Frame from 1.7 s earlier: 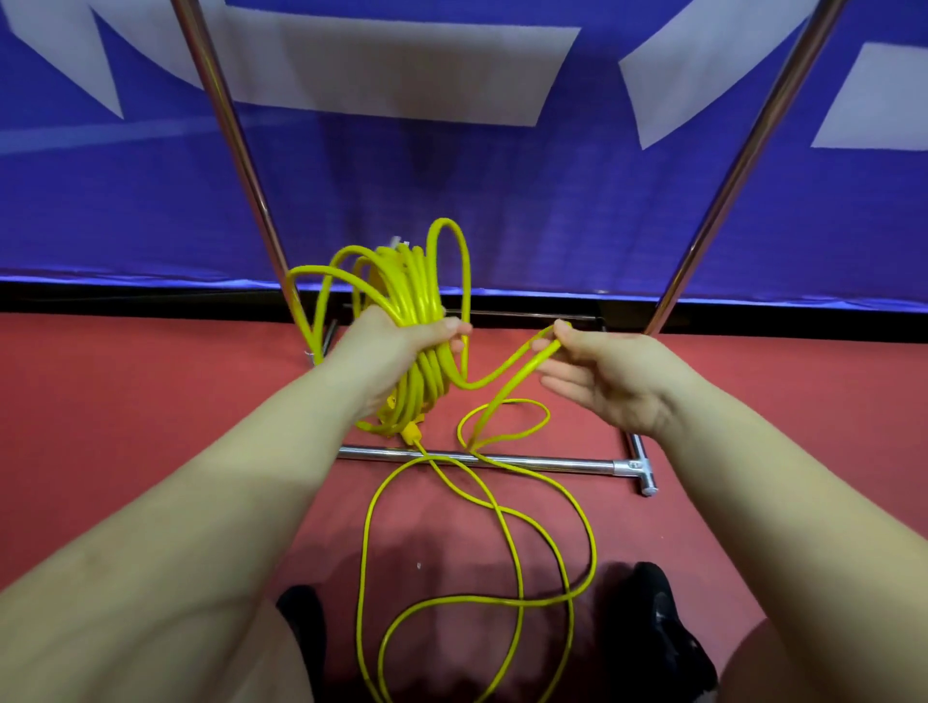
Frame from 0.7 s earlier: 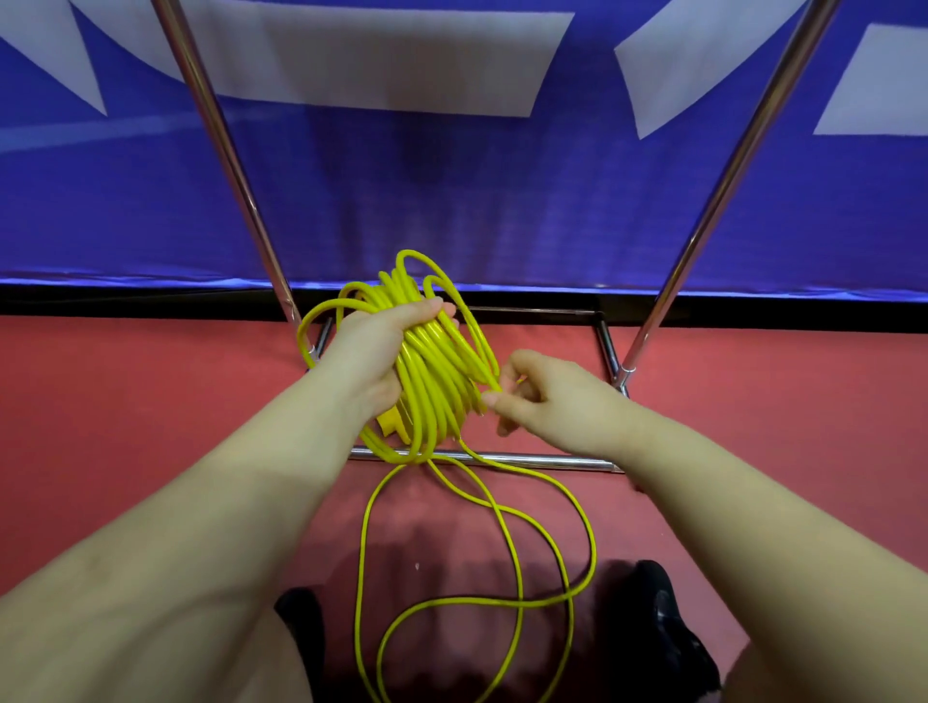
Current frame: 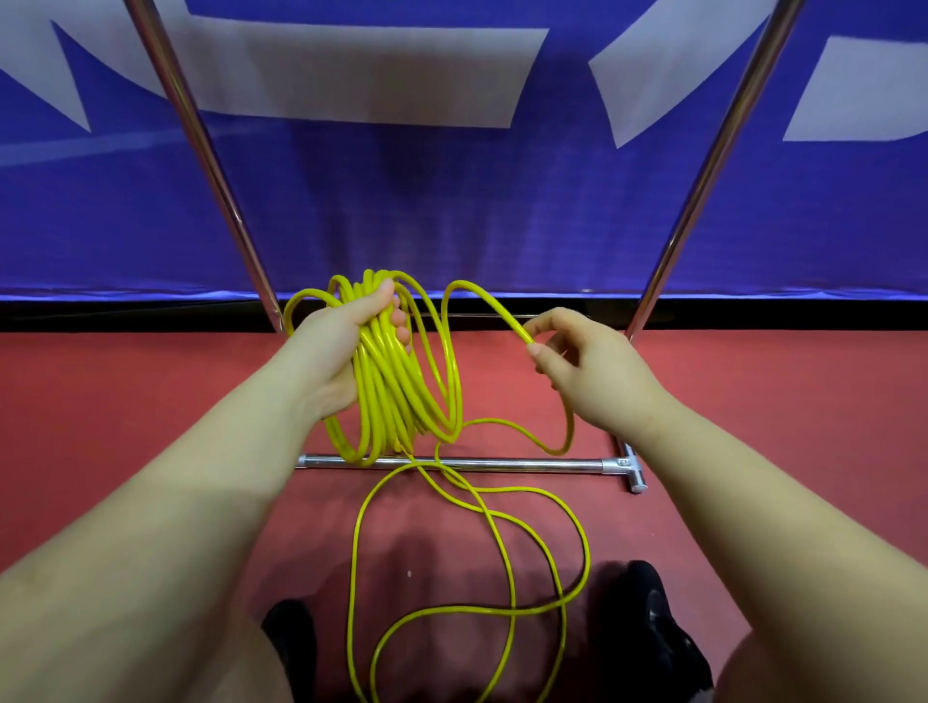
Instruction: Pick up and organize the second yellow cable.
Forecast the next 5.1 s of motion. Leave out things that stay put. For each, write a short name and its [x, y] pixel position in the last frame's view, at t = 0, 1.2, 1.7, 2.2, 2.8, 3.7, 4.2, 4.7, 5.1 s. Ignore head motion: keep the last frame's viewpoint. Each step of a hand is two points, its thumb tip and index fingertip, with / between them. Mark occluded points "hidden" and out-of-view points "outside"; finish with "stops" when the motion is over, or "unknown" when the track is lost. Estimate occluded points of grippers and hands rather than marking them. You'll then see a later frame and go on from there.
yellow extension cable: [384, 370] [393, 370] [327, 342] [426, 365] [426, 385] [380, 377] [423, 408] [419, 407] [350, 377]
right hand: [526, 343]/[519, 334] [465, 452]/[486, 464] [535, 403]/[541, 414] [529, 326]/[529, 339] [473, 381]/[511, 405] [532, 361]/[519, 349] [477, 368]/[463, 346] [450, 390]/[454, 344] [522, 463]/[526, 465]

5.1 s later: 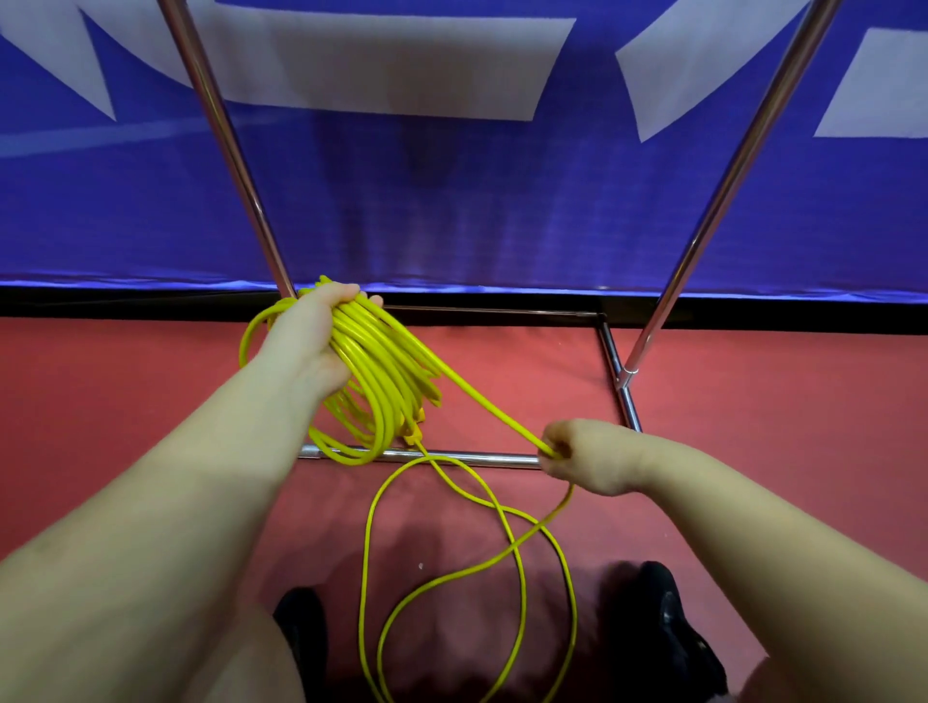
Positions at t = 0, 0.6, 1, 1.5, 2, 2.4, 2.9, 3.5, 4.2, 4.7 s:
yellow extension cable: [370, 370] [343, 341] [372, 333] [463, 385] [448, 386] [419, 373] [364, 378] [427, 397] [415, 375] [362, 358]
left hand: [361, 292]/[367, 297] [376, 288]/[363, 297] [427, 345]/[426, 331] [492, 401]/[502, 378] [479, 370]/[488, 356] [435, 328]/[444, 321] [386, 315]/[395, 318] [459, 321]/[459, 338] [403, 279]/[413, 298] [374, 287]/[371, 299]
right hand: [540, 460]/[543, 462] [564, 365]/[563, 370] [596, 303]/[593, 314] [582, 323]/[580, 325] [535, 302]/[543, 332] [450, 407]/[472, 418] [515, 378]/[521, 361] [516, 336]/[491, 305] [483, 462]/[509, 483] [538, 399]/[544, 406]

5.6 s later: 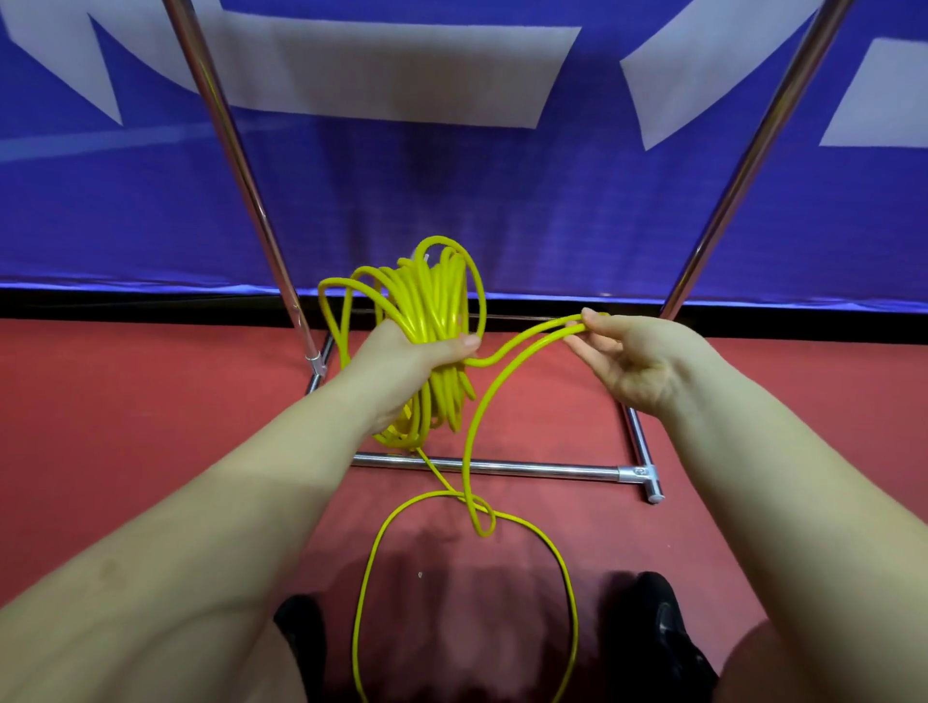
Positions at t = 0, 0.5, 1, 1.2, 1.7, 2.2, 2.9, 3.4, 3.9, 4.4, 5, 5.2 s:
yellow extension cable: [432, 341] [480, 392] [411, 388] [380, 365] [399, 371] [442, 413] [380, 370] [361, 356] [454, 358] [475, 385] [399, 379] [381, 380]
left hand: [476, 342]/[468, 331] [529, 414]/[522, 387] [443, 331]/[440, 334] [396, 297]/[397, 305] [414, 282]/[425, 311] [489, 339]/[492, 353] [350, 279]/[366, 288] [386, 297]/[382, 301] [488, 385]/[492, 355] [503, 395]/[505, 385] [403, 314]/[410, 314] [387, 298]/[396, 304]
right hand: [572, 317]/[574, 314] [562, 316]/[566, 317] [450, 472]/[472, 477] [504, 470]/[511, 469] [558, 337]/[538, 329] [475, 367]/[457, 367] [540, 477]/[536, 476] [572, 354]/[570, 359] [584, 319]/[582, 321] [565, 295]/[553, 308] [480, 477]/[477, 463] [509, 418]/[507, 401]

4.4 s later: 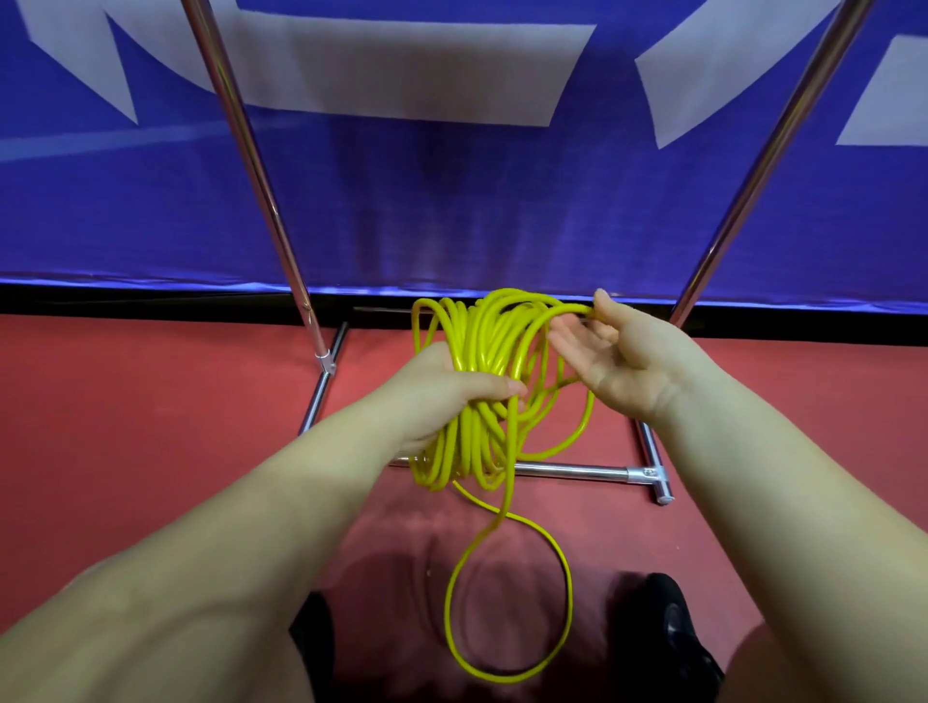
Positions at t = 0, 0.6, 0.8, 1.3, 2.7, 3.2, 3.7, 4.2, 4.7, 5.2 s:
yellow extension cable: [490, 384] [413, 377] [395, 378] [442, 401] [371, 350] [465, 351] [486, 389] [437, 397] [431, 386] [413, 381]
left hand: [518, 394]/[521, 384] [418, 312]/[425, 313] [402, 297]/[411, 302] [465, 323]/[467, 339] [411, 300]/[388, 305] [501, 380]/[502, 353] [520, 404]/[524, 374] [459, 338]/[457, 345] [426, 311]/[431, 314] [436, 306]/[437, 317]
right hand: [581, 294]/[568, 307] [494, 475]/[491, 462] [523, 418]/[521, 400] [539, 363]/[523, 355] [583, 334]/[579, 337] [583, 318]/[578, 313] [566, 314]/[559, 310] [475, 432]/[489, 427] [499, 466]/[515, 477] [562, 319]/[544, 319]

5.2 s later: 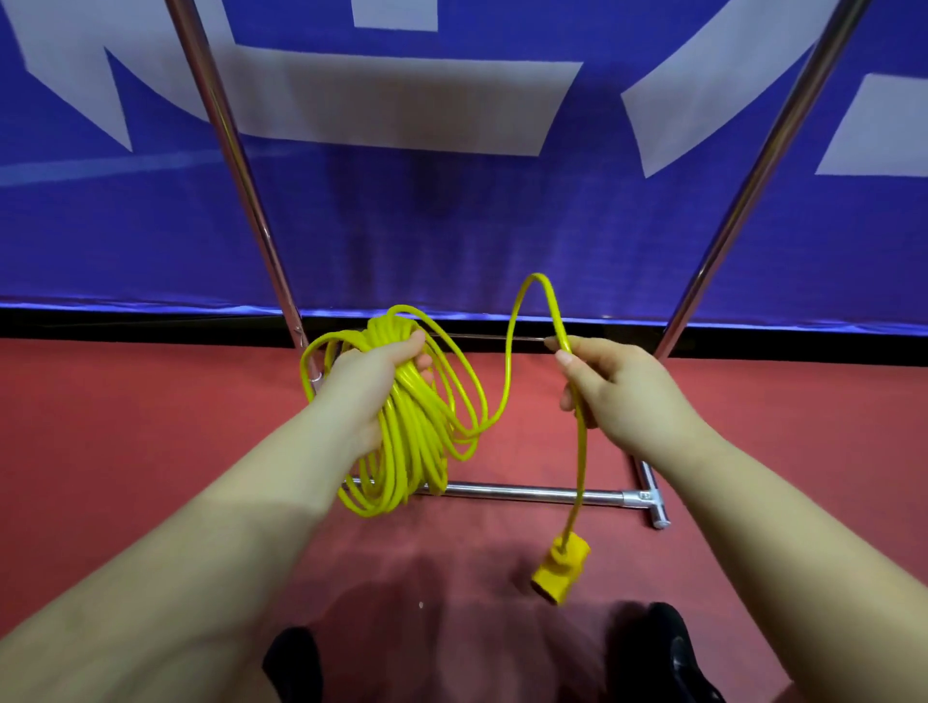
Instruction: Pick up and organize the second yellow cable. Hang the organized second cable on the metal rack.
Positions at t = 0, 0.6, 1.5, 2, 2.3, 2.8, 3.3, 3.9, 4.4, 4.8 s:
yellow extension cable: [405, 412] [493, 433] [431, 421] [443, 462] [520, 559] [543, 604] [533, 607] [901, 129] hidden outside
left hand: [428, 335]/[430, 346] [551, 397]/[551, 391] [428, 328]/[441, 347] [465, 394]/[471, 410] [502, 494]/[513, 499] [510, 524]/[512, 519] [498, 498]/[492, 484] [811, 16]/outside unknown
right hand: [555, 349]/[537, 348] [530, 347]/[515, 376] [470, 405]/[489, 412] [497, 395]/[499, 337] [513, 513]/[484, 409] [532, 553]/[529, 505] [532, 529]/[497, 458] outside unknown

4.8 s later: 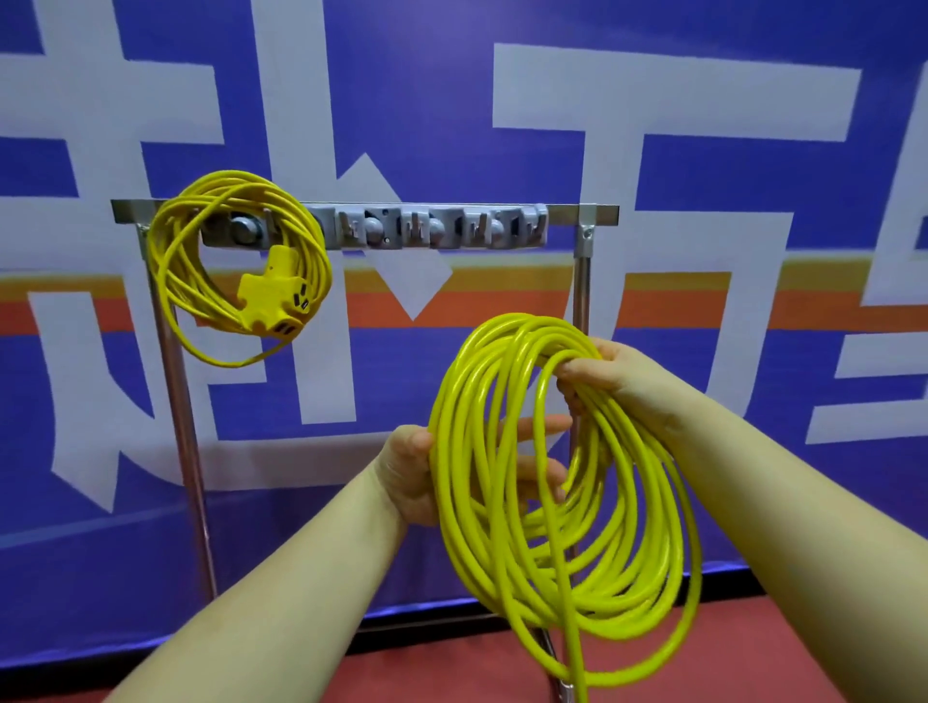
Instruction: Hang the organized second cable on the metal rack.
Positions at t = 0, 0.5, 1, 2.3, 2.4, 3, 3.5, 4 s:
yellow extension cable: [554, 481] [525, 428] [535, 273] [500, 274] stops
left hand: [492, 439]/[564, 427] [459, 425]/[475, 402] [486, 242]/[496, 227] [479, 229]/[481, 179] [480, 226]/[481, 166] [478, 207]/[479, 166] [480, 202]/[474, 166] [484, 196]/[478, 163]
right hand: [547, 372]/[547, 369] [537, 332]/[539, 329] [560, 166]/[563, 181] [561, 209]/[542, 227] [562, 213]/[543, 229] [569, 230]/[550, 255] [561, 200]/[556, 201] [565, 230]/[557, 214]

